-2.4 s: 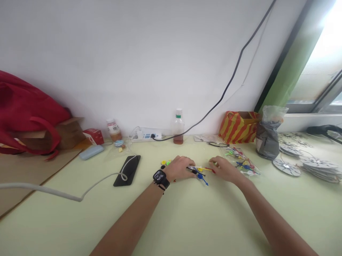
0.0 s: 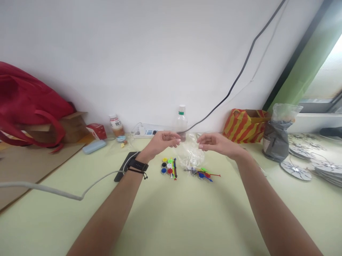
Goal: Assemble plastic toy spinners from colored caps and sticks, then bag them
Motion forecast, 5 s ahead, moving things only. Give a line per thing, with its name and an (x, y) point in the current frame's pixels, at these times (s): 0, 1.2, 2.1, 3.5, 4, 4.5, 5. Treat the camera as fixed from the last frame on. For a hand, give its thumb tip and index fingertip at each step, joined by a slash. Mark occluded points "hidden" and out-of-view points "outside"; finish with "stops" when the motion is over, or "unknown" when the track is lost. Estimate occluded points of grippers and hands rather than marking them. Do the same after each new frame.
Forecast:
small clear plastic bag: (190, 151) (185, 149) (185, 148) (184, 144) (191, 147) (186, 146) (181, 146)
left hand: (181, 140)/(181, 139) (185, 150)/(183, 148) (187, 150)/(193, 144) (180, 133)/(191, 133) (193, 164)/(201, 135) (182, 156)/(185, 135) (179, 155)/(177, 143)
right hand: (200, 149)/(200, 148) (204, 127)/(207, 128) (191, 153)/(187, 155) (198, 179)/(174, 153) (201, 126)/(183, 140) (197, 137)/(192, 142) (201, 170)/(200, 170)

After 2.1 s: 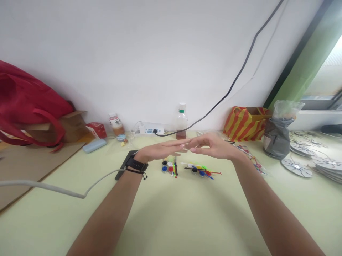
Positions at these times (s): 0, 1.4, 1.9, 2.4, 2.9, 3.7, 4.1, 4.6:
white plastic spinner arrow: (190, 166) (190, 166) (190, 166) (190, 166) (190, 166) (199, 135) (185, 149) (180, 153)
small clear plastic bag: (186, 146) (185, 142) (191, 146) (187, 145) (181, 144) (181, 147) (182, 151) (181, 154)
left hand: (187, 148)/(194, 142) (181, 131)/(192, 131) (194, 162)/(201, 133) (183, 154)/(186, 133) (179, 153)/(177, 142) (181, 155)/(183, 144) (187, 154)/(192, 148) (186, 155)/(188, 152)
right hand: (192, 151)/(188, 153) (199, 177)/(174, 151) (202, 124)/(184, 138) (198, 135)/(193, 140) (202, 168)/(201, 168) (207, 135)/(208, 139) (197, 145)/(196, 146) (200, 164)/(197, 164)

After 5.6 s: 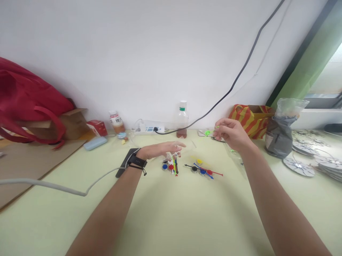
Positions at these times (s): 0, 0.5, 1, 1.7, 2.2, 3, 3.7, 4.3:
yellow plastic spinner arrow: (199, 161) (199, 161) (199, 161) (199, 161) (199, 161) (213, 120) (189, 153) (184, 154)
green plastic spinner arrow: (208, 133) (191, 143) (184, 148) (177, 155) (177, 147) (177, 139) (179, 142) (176, 140)
small clear plastic bag: (181, 151) (182, 150) (182, 151) (179, 153) (179, 149) (183, 145) stops
left hand: (182, 148)/(186, 147) (184, 147)/(191, 147) (186, 150)/(193, 146) (182, 141)/(191, 145) (180, 141)/(184, 145) (184, 145)/(183, 142) (185, 147)/(184, 144) (182, 145)/(181, 143)
right hand: (216, 131)/(216, 130) (200, 140)/(199, 140) (193, 144)/(192, 144) (195, 149)/(192, 149) (204, 157)/(206, 157) (222, 119)/(222, 118) (206, 133)/(207, 135) (200, 164)/(198, 165)

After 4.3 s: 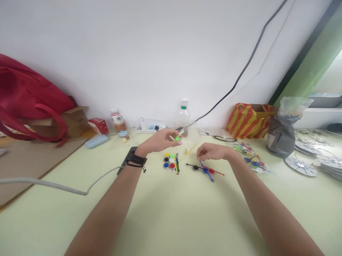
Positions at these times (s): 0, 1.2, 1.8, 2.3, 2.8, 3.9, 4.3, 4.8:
black plastic spinner arrow: (196, 167) (196, 167) (196, 167) (196, 167) (190, 168) (202, 152) (203, 125) (196, 134)
blue plastic spinner arrow: (206, 170) (209, 132) (196, 145) (189, 148) (188, 140) (187, 143) (190, 146) (193, 144)
yellow plastic spinner arrow: (186, 152) (187, 154) (190, 154) (187, 153) (186, 145) (185, 147) (188, 150) (191, 149)
green plastic spinner arrow: (177, 139) (179, 141) (181, 141) (178, 139) (174, 133) (175, 135) (178, 137) (181, 136)
small clear plastic bag: (185, 143) (186, 145) (188, 145) (187, 143) (183, 133) (184, 136) (186, 139) (189, 137)
left hand: (183, 144)/(182, 141) (184, 146)/(183, 142) (187, 147)/(186, 143) (184, 145)/(183, 141) (180, 138)/(179, 135) (181, 140)/(179, 138) (184, 143)/(184, 140) (188, 142)/(188, 139)
right hand: (201, 162)/(200, 163) (222, 126)/(221, 126) (204, 138)/(203, 139) (206, 130)/(208, 137) (202, 174)/(202, 173) (201, 151)/(199, 149) (208, 121)/(209, 120) (201, 127)/(204, 128)

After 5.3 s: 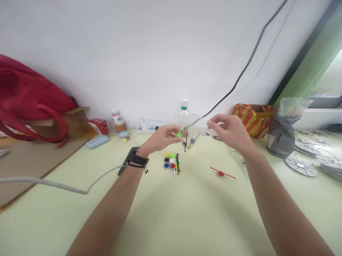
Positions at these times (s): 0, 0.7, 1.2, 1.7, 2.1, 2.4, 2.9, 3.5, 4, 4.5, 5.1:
blue plastic spinner arrow: (192, 142) (193, 141) (197, 152) (201, 158) (202, 158) (202, 159) (202, 160) (203, 156) (202, 160) (195, 167) (187, 177)
red plastic spinner arrow: (221, 174) (220, 172) (217, 133) (210, 130) (196, 155) hidden hidden hidden hidden (194, 174) (181, 190)
yellow plastic spinner arrow: (191, 146) (198, 144) (201, 157) (202, 164) (202, 166) (202, 165) (203, 169) (204, 168) (205, 173) (207, 178) (196, 191)
green plastic spinner arrow: (179, 134) (182, 140) (190, 154) (196, 160) (198, 162) (197, 165) (196, 167) (197, 168) (198, 172) (199, 176) (189, 191)
small clear plastic bag: (188, 134) (190, 139) (195, 152) (197, 159) (198, 161) (197, 161) (197, 164) (197, 164) (198, 168) (198, 173) (188, 182)
left hand: (186, 140)/(185, 137) (198, 147)/(197, 136) (205, 162)/(202, 158) (203, 170)/(202, 158) (205, 172)/(203, 159) (203, 162)/(204, 156) (201, 166)/(204, 154) (200, 167)/(204, 155) (203, 169)/(207, 159) (204, 166)/(205, 164) (187, 165)/(189, 167)
right hand: (209, 124)/(209, 130) (216, 169)/(211, 168) (222, 132)/(223, 132) (223, 125)/(224, 124) (203, 147)/(200, 148) (201, 145)/(205, 153) (195, 151)/(206, 158) (195, 142)/(209, 154) (194, 152)/(205, 160) (195, 161)/(200, 168) (196, 167)/(196, 172)

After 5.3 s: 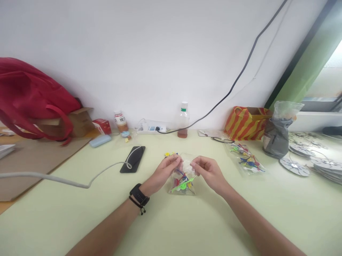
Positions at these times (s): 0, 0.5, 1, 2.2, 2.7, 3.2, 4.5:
yellow plastic spinner arrow: (190, 186) (192, 186) (192, 185) (192, 186) (191, 188) (190, 191) (190, 194)
small clear plastic bag: (183, 178) (185, 181) (185, 181) (185, 179) (184, 181) (183, 182) (183, 187)
left hand: (181, 159)/(182, 165) (188, 172)/(184, 169) (184, 165)/(186, 165) (176, 159)/(179, 160) (180, 161)/(179, 155) (180, 163)/(179, 162) (184, 169)/(184, 164)
right hand: (192, 163)/(193, 168) (193, 162)/(194, 166) (188, 172)/(188, 163) (200, 160)/(195, 166) (194, 163)/(195, 156) (194, 163)/(194, 162) (186, 168)/(187, 171)

